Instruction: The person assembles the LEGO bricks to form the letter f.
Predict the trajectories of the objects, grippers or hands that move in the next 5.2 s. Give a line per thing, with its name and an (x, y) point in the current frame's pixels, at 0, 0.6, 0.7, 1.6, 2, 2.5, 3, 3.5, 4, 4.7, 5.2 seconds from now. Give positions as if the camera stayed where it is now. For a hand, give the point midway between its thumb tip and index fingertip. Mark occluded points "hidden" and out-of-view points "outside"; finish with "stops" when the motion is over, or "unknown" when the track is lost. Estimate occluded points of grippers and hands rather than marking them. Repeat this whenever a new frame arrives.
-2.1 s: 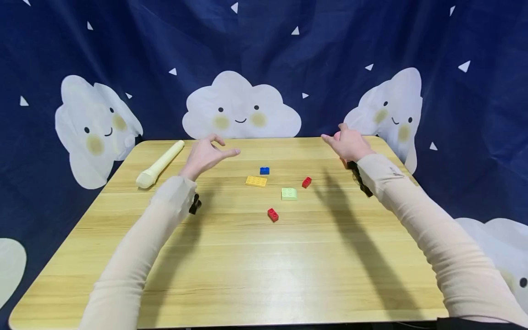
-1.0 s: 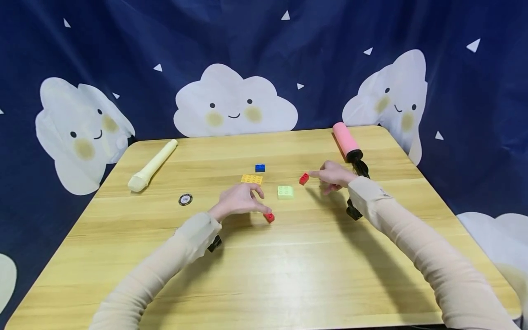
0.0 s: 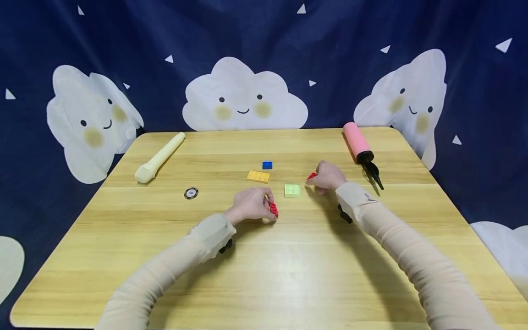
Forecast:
red LEGO brick: (312, 176) (312, 176) (312, 177) (312, 178) (309, 172) (287, 193) (278, 205) (274, 207) stops
right hand: (312, 178) (311, 179) (311, 180) (312, 184) (306, 179) (284, 199) (275, 213) (271, 213) stops

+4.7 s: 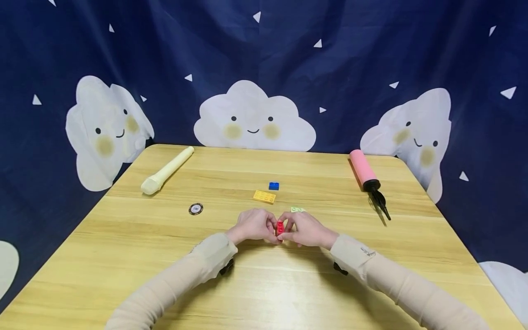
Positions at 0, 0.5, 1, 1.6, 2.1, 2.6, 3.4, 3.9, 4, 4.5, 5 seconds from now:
yellow LEGO plate: (265, 196) (265, 196) (265, 196) (265, 196) (265, 196) (265, 197) (267, 203) (278, 210) (277, 212) (275, 222) (281, 227)
left hand: (278, 239) (278, 238) (277, 238) (266, 225) (259, 199) (260, 198) (261, 207) (270, 213) (270, 215) (268, 227) (273, 231)

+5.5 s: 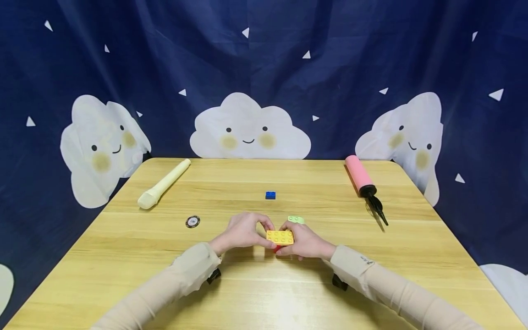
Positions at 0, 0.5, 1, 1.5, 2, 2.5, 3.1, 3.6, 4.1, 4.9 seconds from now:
left hand: (273, 242) (273, 242) (275, 241) (275, 242) (275, 242) (276, 241) (277, 242) (277, 242) (277, 238) (267, 196)

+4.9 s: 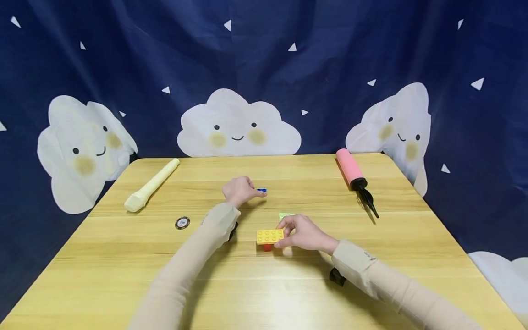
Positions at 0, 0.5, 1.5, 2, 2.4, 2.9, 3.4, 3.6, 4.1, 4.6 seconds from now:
blue LEGO brick: (262, 191) (262, 190) (245, 190) (258, 213) (259, 225) stops
left hand: (257, 194) (258, 196) (244, 193) (258, 216) (260, 228) (260, 230) stops

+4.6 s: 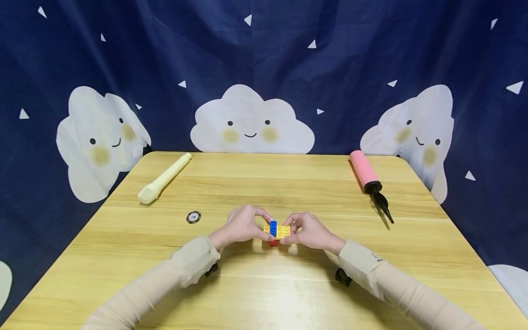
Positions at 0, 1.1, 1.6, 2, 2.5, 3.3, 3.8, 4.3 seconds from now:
right hand: (281, 238) (282, 239) (281, 239) (294, 230) (300, 222) (298, 219) (296, 214) (286, 220)

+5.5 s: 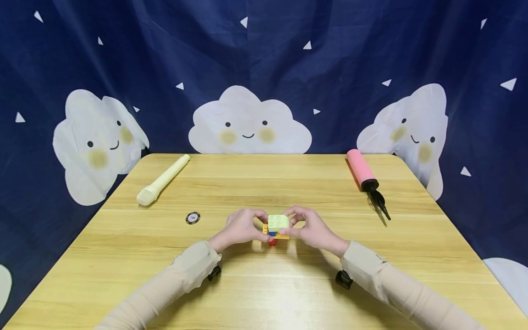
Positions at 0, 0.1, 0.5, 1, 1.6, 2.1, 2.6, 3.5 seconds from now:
red LEGO brick: (272, 243) (272, 243) (273, 243) (272, 243) (273, 243) (273, 243) (273, 242) (274, 231)
yellow LEGO plate: (279, 237) (279, 237) (278, 237) (278, 236) (278, 237) (279, 236) (278, 236) (279, 216)
blue LEGO brick: (272, 234) (272, 234) (273, 234) (272, 234) (273, 234) (273, 234) (275, 234) (274, 211)
light green LEGO brick: (279, 222) (279, 222) (279, 223) (279, 223) (279, 224) (279, 224) (281, 224) (280, 202)
left hand: (271, 234) (270, 233) (271, 233) (270, 233) (270, 234) (270, 234) (266, 234) (267, 216)
right hand: (279, 227) (279, 227) (279, 229) (279, 229) (285, 232) (282, 236) (284, 235) (285, 216)

